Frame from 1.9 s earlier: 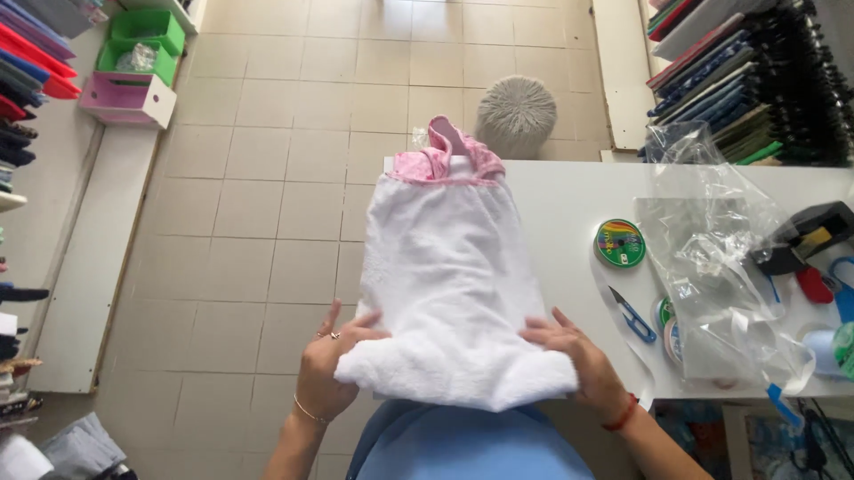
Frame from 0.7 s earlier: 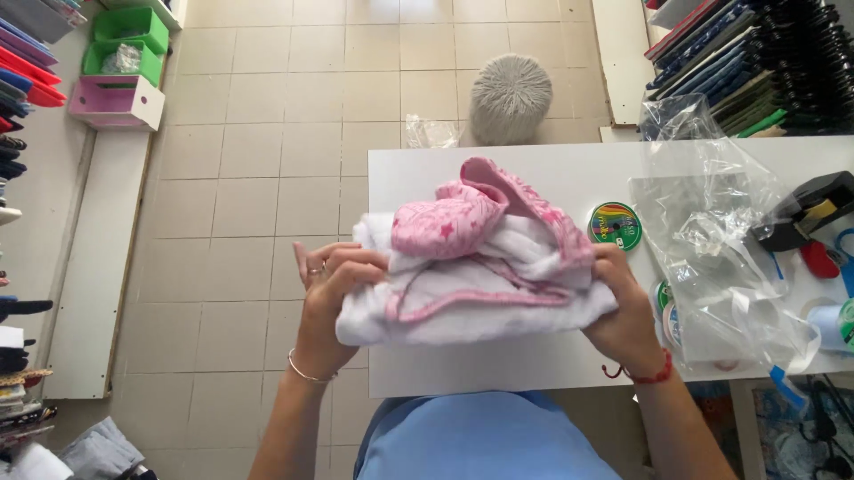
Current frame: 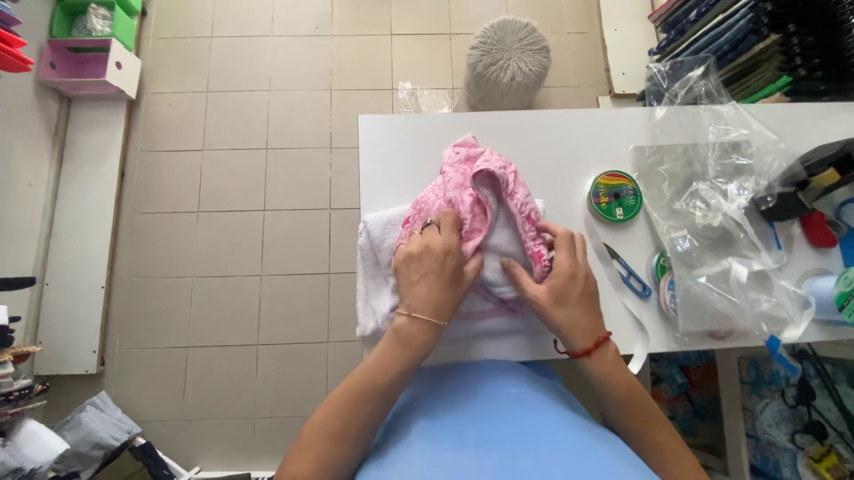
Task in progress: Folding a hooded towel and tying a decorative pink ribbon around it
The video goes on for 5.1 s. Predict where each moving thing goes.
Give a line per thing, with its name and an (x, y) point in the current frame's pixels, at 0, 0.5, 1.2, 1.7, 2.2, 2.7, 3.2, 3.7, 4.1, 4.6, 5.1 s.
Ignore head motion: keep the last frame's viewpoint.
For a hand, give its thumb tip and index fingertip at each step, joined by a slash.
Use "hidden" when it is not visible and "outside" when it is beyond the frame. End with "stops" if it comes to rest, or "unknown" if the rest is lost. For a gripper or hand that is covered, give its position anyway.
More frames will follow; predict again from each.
white towel with pink hood: (460, 240) (457, 292) (455, 280) (459, 278) (454, 291) (453, 301) (452, 308) (454, 308) (458, 308) (460, 308) (451, 319)
left hand: (479, 255)/(452, 235) (376, 356)/(376, 347) (366, 325)/(369, 319) (410, 315)/(395, 297) (343, 320)/(339, 329) (372, 328)/(377, 322) (360, 354)/(369, 354) (363, 361)/(369, 375) (390, 360)/(396, 359) (364, 334)/(365, 339) (363, 350)/(369, 303)
right hand: (514, 269)/(542, 233) (554, 321)/(555, 305) (560, 332)/(566, 290) (541, 298)/(533, 296) (581, 318)/(569, 316) (568, 318)/(545, 324) (565, 333)/(556, 321) (543, 298)/(540, 293) (542, 292)/(548, 287) (550, 293)/(553, 293) (535, 302)/(535, 299)

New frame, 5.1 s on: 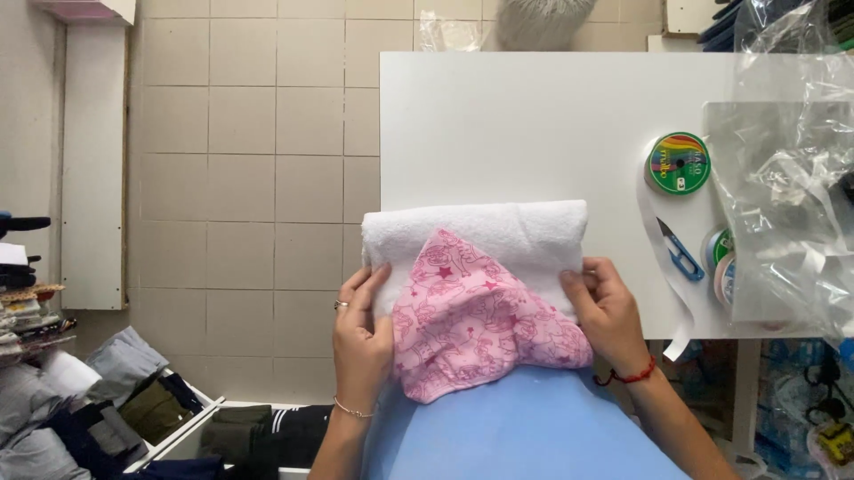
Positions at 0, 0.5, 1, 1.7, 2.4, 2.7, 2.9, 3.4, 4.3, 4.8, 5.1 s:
white towel with pink hood: (476, 293) (479, 296) (475, 293) (482, 272) (472, 285) (472, 277) (479, 300) (458, 292) (452, 289) (453, 281) (456, 278)
left hand: (380, 324)/(387, 274) (383, 249)/(379, 257) (433, 328)/(418, 319) (426, 336)/(388, 311) (384, 352)/(360, 332) (412, 355)/(381, 329) (417, 388)/(401, 376) (364, 353)/(372, 331) (367, 346)/(370, 348) (339, 345)/(348, 350) (354, 342)/(358, 335)
right hand: (571, 277)/(570, 274) (565, 219)/(585, 226) (512, 304)/(518, 283) (540, 323)/(559, 243) (569, 336)/(607, 294) (556, 333)/(582, 299) (591, 328)/(586, 305) (549, 315)/(544, 270) (446, 221)/(461, 203) (449, 190)/(471, 180) (481, 224)/(494, 177)

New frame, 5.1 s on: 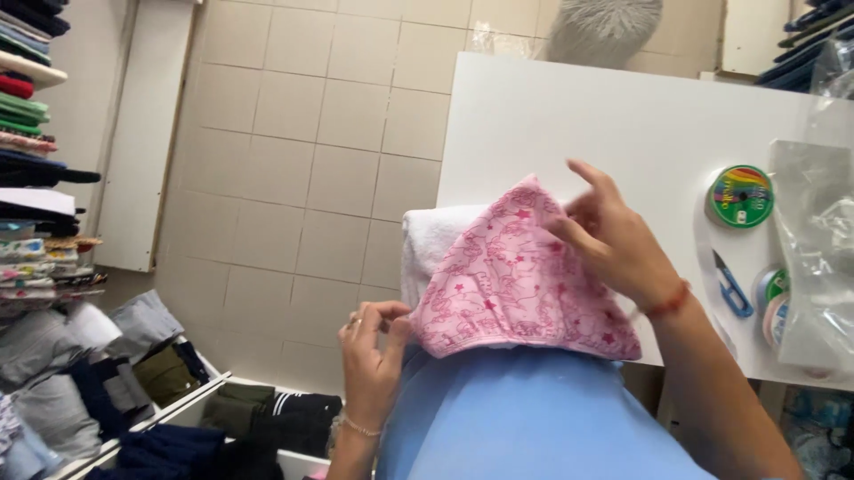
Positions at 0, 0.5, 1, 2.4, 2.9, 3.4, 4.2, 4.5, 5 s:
white towel with pink hood: (514, 273) (519, 277) (516, 285) (514, 280) (517, 275) (521, 274) (580, 269) (592, 271) (565, 266)
left hand: (406, 322)/(407, 317) (428, 318)/(423, 322) (383, 320)/(393, 332) (406, 301)/(405, 304) (436, 267)/(422, 275) (516, 290)/(508, 241) (521, 339)/(499, 283) (494, 306)/(475, 272) (478, 327)/(469, 304)
right hand: (547, 224)/(563, 181) (634, 323)/(629, 321) (664, 321)/(660, 324) (594, 279)/(600, 274) (571, 244)/(557, 233) (516, 288)/(521, 235) (634, 372)/(670, 311) (682, 353)/(723, 328) (667, 340)/(677, 346)

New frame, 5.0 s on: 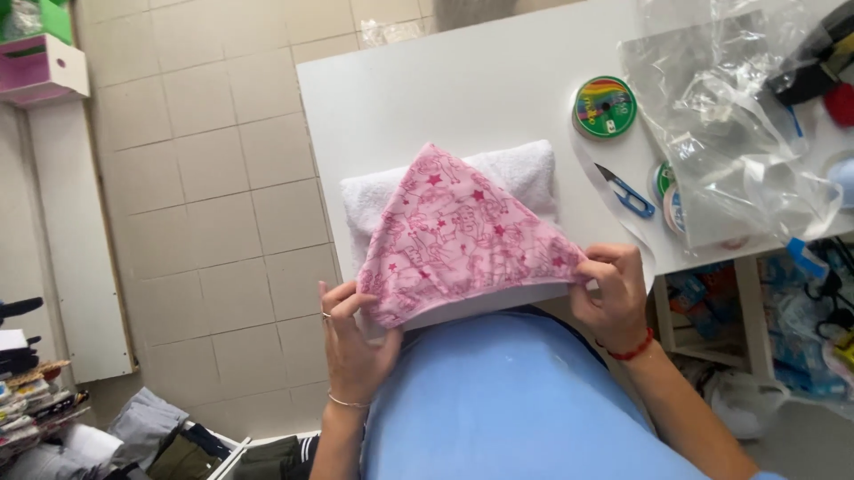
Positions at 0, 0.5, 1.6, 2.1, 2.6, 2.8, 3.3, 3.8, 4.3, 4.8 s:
left hand: (396, 320)/(372, 303) (368, 290)/(373, 290) (366, 276)/(365, 282) (416, 321)/(378, 312) (367, 289)/(374, 285) (366, 292)/(383, 292) (371, 311)/(373, 303) (359, 311)/(367, 306) (371, 284)/(368, 286) (375, 281)/(369, 283)
right hand: (577, 270)/(582, 273) (572, 286)/(576, 282) (549, 280)/(572, 243) (585, 272)/(588, 274) (580, 271)/(580, 262) (549, 256)/(563, 235) (579, 283)/(588, 252) (574, 269)/(582, 256) (605, 258)/(589, 250) (556, 232)/(556, 231)

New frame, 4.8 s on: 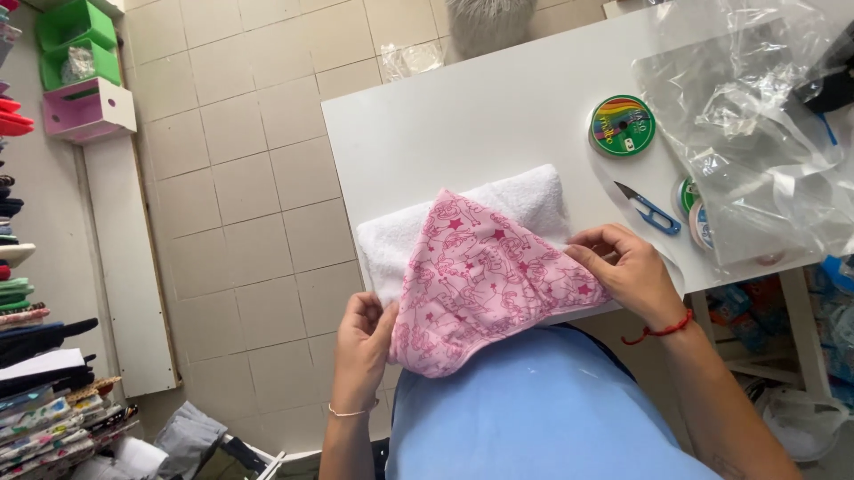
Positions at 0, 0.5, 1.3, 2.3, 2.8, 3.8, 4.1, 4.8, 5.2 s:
left hand: (395, 305)/(389, 307) (406, 301)/(407, 311) (409, 299)/(401, 287) (414, 355)/(403, 355) (392, 335)/(394, 339) (401, 338)/(392, 336) (367, 341)/(374, 350) (414, 353)/(423, 355) (456, 303)/(461, 283)
right hand: (570, 250)/(571, 248) (559, 249)/(564, 251) (475, 241)/(491, 229) (602, 273)/(609, 270) (580, 281)/(593, 250) (567, 273)/(578, 275) (609, 263)/(618, 272) (605, 290)/(592, 293) (541, 302)/(515, 284)

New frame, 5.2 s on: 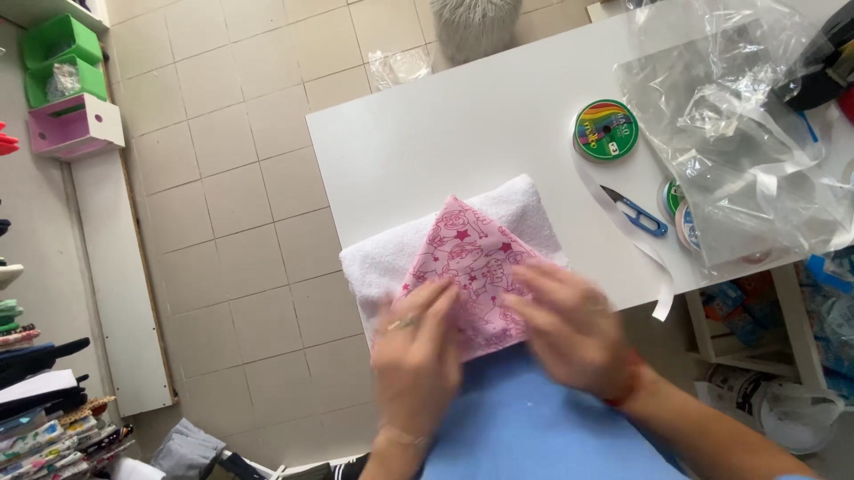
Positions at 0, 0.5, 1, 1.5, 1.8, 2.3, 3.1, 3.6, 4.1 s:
white towel with pink hood: (456, 267) (451, 267) (462, 273) (462, 276) (455, 279) (457, 275) (458, 291) stops
left hand: (448, 316)/(453, 296) (405, 291)/(395, 280) (409, 304)/(393, 302) (428, 380)/(381, 376) (396, 365)/(370, 370) (378, 352)/(368, 351) (400, 393)/(359, 359) (371, 397)/(380, 401) (375, 373)/(383, 375)
right hand: (533, 314)/(506, 296) (536, 275)/(535, 240) (592, 299)/(591, 290) (554, 311)/(553, 299) (536, 299)/(537, 290) (547, 337)/(562, 261) (577, 314)/(568, 275) (594, 294)/(586, 299) (545, 299)/(552, 282)

